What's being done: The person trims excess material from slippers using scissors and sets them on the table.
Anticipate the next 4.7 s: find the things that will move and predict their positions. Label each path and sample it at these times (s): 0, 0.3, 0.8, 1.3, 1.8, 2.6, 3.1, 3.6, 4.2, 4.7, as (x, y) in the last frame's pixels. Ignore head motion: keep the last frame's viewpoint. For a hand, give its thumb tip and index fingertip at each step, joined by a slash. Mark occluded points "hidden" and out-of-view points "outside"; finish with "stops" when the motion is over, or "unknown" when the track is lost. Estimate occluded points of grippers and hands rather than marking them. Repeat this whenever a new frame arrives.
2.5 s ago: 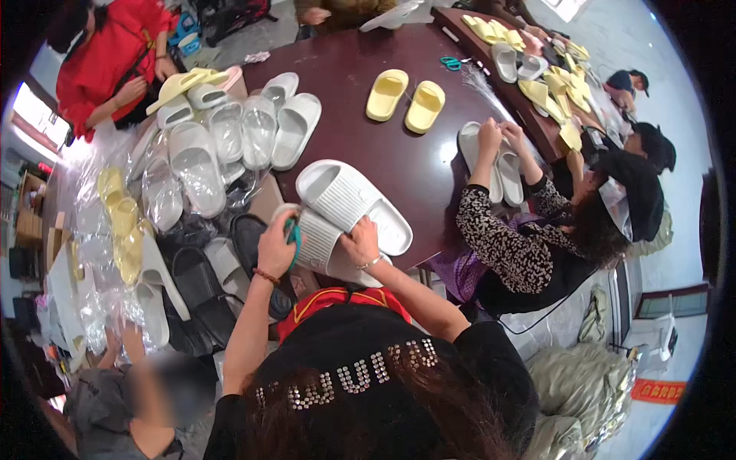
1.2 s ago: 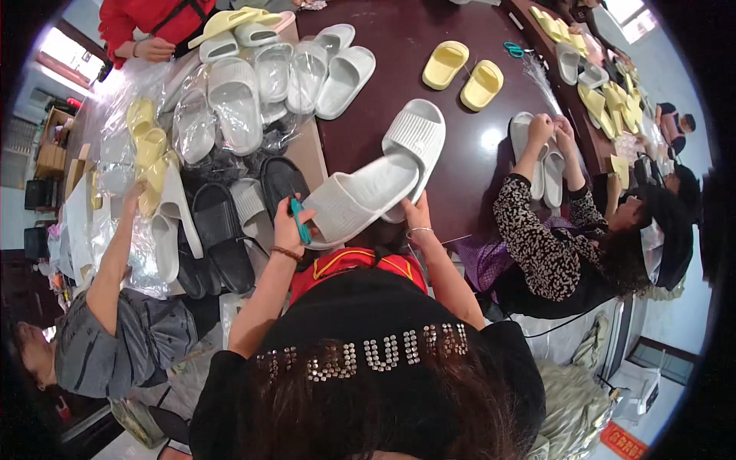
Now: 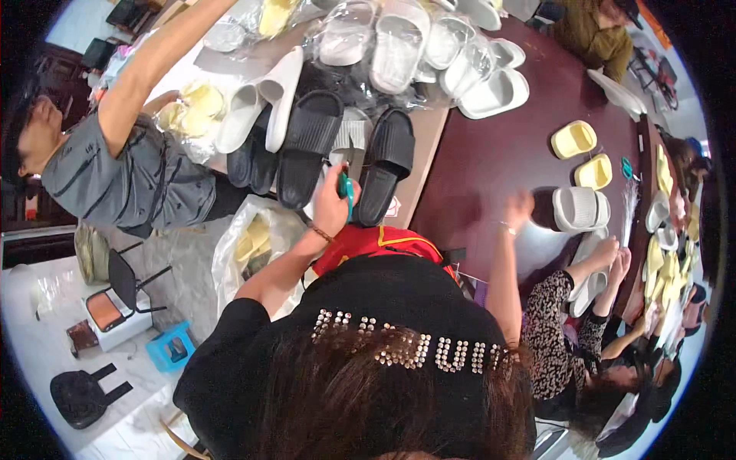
teal-handled scissors: (346, 184) (296, 140) (386, 126) (444, 134) (427, 126) (407, 151) (425, 140) (434, 146) stops
black ribbed slipper: (308, 147) (305, 134) (389, 154) (436, 168) (457, 153) (457, 153) (457, 153) (463, 162) (470, 156) (511, 159)
black ribbed slipper: (386, 164) (379, 156) (461, 155) (483, 182) (484, 171) (495, 169) (498, 179) (494, 184) (504, 174) (553, 165)
left hand: (356, 185)/(345, 163) (302, 147)/(299, 123) (379, 135)/(396, 116) (440, 139)/(452, 129) (427, 132)/(428, 112) (416, 159)/(407, 143) (430, 151)/(420, 127) (426, 164)/(436, 133) (435, 160)/(438, 129) (439, 159)/(450, 131)
right hand: (509, 196)/(520, 189) (394, 165)/(401, 161) (481, 165)/(483, 155) (488, 198)/(495, 196) (463, 181)/(470, 178) (458, 198)/(464, 203) (465, 184)/(473, 189) (459, 171)/(469, 191) (469, 173)/(470, 189) (509, 188)/(506, 202)

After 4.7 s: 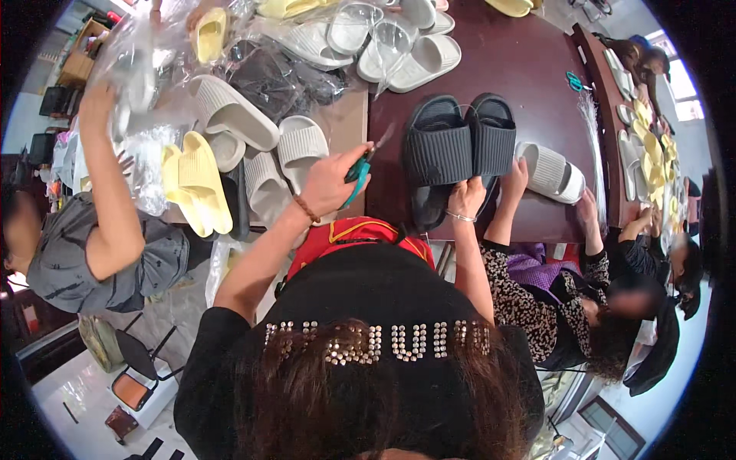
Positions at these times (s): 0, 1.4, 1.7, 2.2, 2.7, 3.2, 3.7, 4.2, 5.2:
teal-handled scissors: (362, 167) (330, 170) (331, 178) (326, 155) (320, 171) (311, 182) (263, 205) (305, 199) (304, 189)
black ribbed slipper: (436, 159) (398, 199) (393, 213) (395, 214) (398, 205) (551, 158) (540, 133) stops
black ribbed slipper: (491, 144) (455, 170) (449, 186) (444, 194) (434, 195) (568, 137) (555, 139) stops
white ribbed slipper: (266, 187) (266, 187) (266, 187) (266, 187) (266, 187) (266, 187) (266, 187) (266, 198) (395, 185)
white ribbed slipper: (304, 155) (304, 155) (304, 155) (304, 155) (304, 155) (304, 155) (304, 155) (300, 153) (442, 151)
left hand: (367, 177)/(369, 143) (325, 183)/(343, 156) (327, 188)/(344, 163) (332, 168)/(340, 136) (332, 179)/(334, 155) (320, 186)/(315, 169) (274, 204)/(260, 193) (315, 196)/(297, 174) (305, 190)/(301, 173)
right hand: (460, 169)/(462, 182) (438, 198)/(444, 197) (433, 209)/(440, 211) (431, 210)/(438, 213) (417, 183)/(425, 185) (565, 135)/(571, 131) (372, 145)/(371, 139) (316, 187)/(312, 160) (421, 169)/(433, 156)

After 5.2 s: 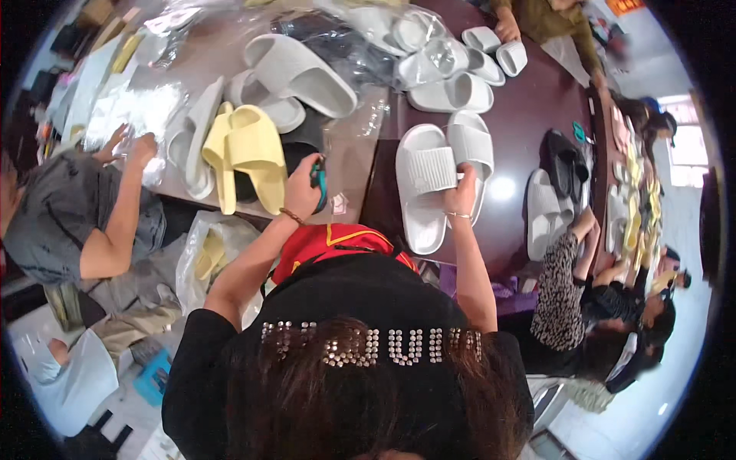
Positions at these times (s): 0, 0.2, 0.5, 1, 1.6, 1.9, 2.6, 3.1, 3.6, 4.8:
teal-handled scissors: (320, 176) (344, 170) (361, 187) (359, 187) (386, 181) (391, 187) (426, 122) (420, 137) (409, 113) (360, 157)
white ribbed slipper: (425, 186) (411, 205) (417, 204) (417, 204) (417, 204) (422, 201) (419, 185) (405, 192) (392, 199) (389, 189)
white ribbed slipper: (471, 161) (451, 179) (449, 188) (449, 188) (456, 189) (457, 189) (463, 161) (455, 174) (434, 167) (420, 160)
left hand: (321, 177)/(321, 157) (345, 177)/(345, 153) (360, 198)/(362, 174) (360, 197)/(362, 173) (390, 194)/(386, 170) (401, 195)/(398, 180) (429, 129)/(430, 106) (422, 145)/(424, 126) (412, 122)/(413, 101) (369, 170)/(363, 150)
right hand: (446, 177)/(459, 165) (427, 207)/(438, 191) (433, 231)/(439, 224) (476, 197)/(472, 196) (447, 198)/(445, 194) (436, 198)/(443, 190) (438, 186)/(446, 171) (428, 196)/(435, 188) (421, 201)/(430, 185) (417, 165)/(419, 163)

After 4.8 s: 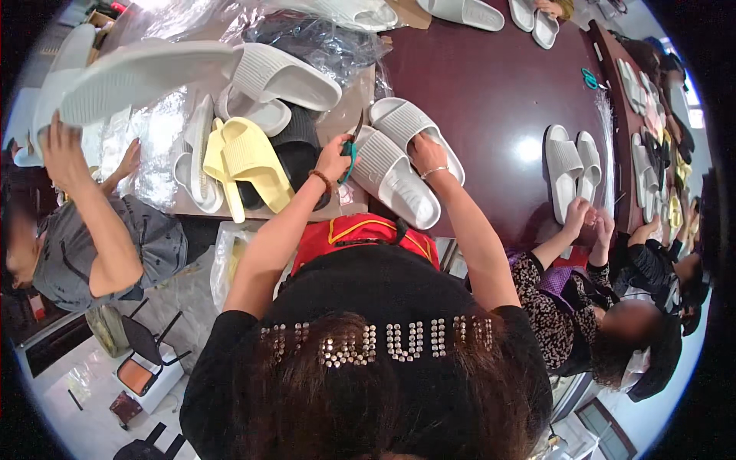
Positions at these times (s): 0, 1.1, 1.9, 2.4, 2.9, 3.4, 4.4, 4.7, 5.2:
teal-handled scissors: (350, 148) (349, 147) (342, 161) (339, 159) (353, 144) (388, 166) (375, 177) (347, 153) (264, 126)
white ribbed slipper: (392, 176) (392, 176) (392, 176) (387, 175) (393, 141) (379, 139) (359, 132) (362, 179) (389, 180)
white ribbed slipper: (416, 140) (418, 146) (422, 152) (422, 158) (453, 133) (448, 140) (432, 122) (418, 144) (430, 165)
left hand: (360, 161)/(352, 140) (358, 157)/(347, 134) (352, 170)/(339, 149) (353, 166)/(336, 153) (359, 148)/(357, 126) (397, 159)/(414, 157) (384, 174)/(393, 152) (354, 150)/(367, 135) (272, 121)/(281, 98)
right hand: (415, 145)/(416, 143) (429, 157)/(433, 150) (427, 180)/(423, 163) (400, 163)/(416, 166) (419, 153)/(429, 149) (416, 167)/(424, 159) (405, 166)/(413, 161) (393, 182)/(400, 168) (415, 177)/(428, 170)

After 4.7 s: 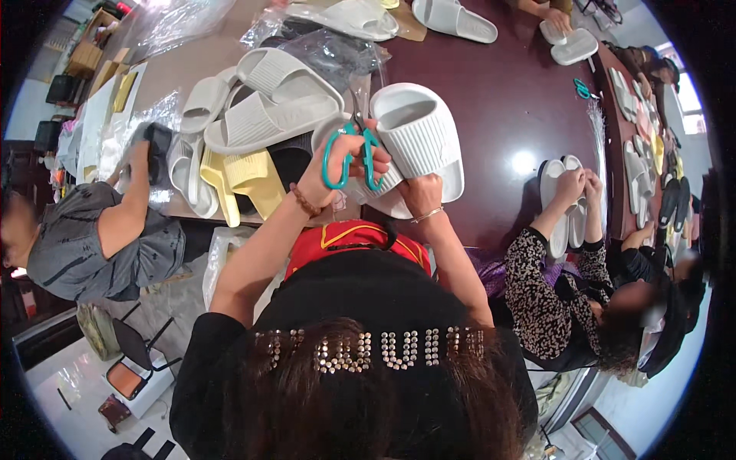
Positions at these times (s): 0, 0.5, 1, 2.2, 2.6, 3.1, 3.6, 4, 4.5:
teal-handled scissors: (355, 140) (283, 109) (348, 140) (340, 160) (411, 141) (364, 138) (327, 144) (375, 169) (387, 160)
white ribbed slipper: (366, 172) (389, 177) (392, 176) (426, 122) (425, 176) (410, 170) (406, 160) (437, 146) (444, 141)
white ribbed slipper: (419, 138) (428, 162) (430, 168) (482, 110) (469, 167) (455, 173) (490, 154) (479, 114) (493, 113)
left hand: (363, 136)/(374, 126) (292, 102)/(300, 87) (357, 144)/(355, 127) (352, 167)/(347, 148) (412, 159)/(411, 128) (371, 153)/(366, 127) (345, 151)/(333, 132) (388, 162)/(378, 155) (405, 163)/(393, 145)
right hand: (394, 177)/(400, 164) (413, 176)/(426, 169) (327, 199)/(333, 192) (462, 137)/(467, 128) (446, 178)/(450, 181) (463, 202)/(486, 189) (468, 180)/(486, 175) (427, 169)/(462, 152) (449, 154)/(472, 150)

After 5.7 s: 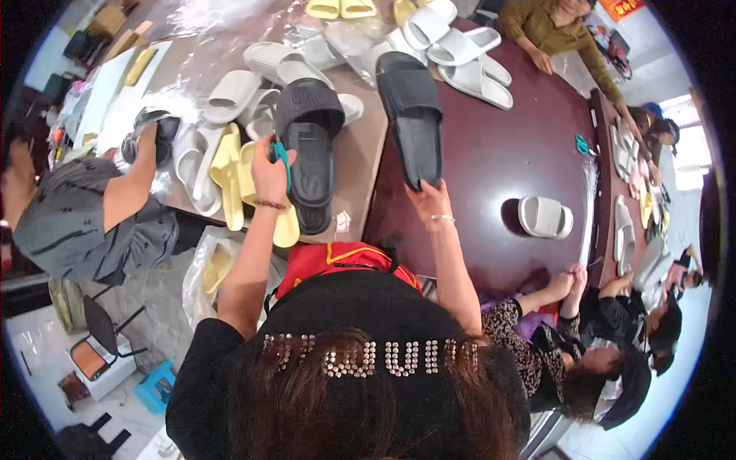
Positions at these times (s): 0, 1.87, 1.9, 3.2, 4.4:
teal-handled scissors: (279, 153) (379, 143) (381, 143) (384, 141) (389, 229)
black ribbed slipper: (309, 149) (409, 185) (410, 186) (405, 204) (414, 208)
black ribbed slipper: (412, 117) (464, 197) (465, 197) (448, 210) (459, 232)
left hand: (297, 153)/(275, 138) (390, 153)/(379, 125) (391, 152)/(380, 124) (398, 136)/(403, 133) (399, 233)/(405, 216)
right hand: (420, 182)/(428, 172) (432, 203)/(452, 188) (433, 202)/(452, 188) (425, 207)/(439, 206) (407, 258)/(411, 257)

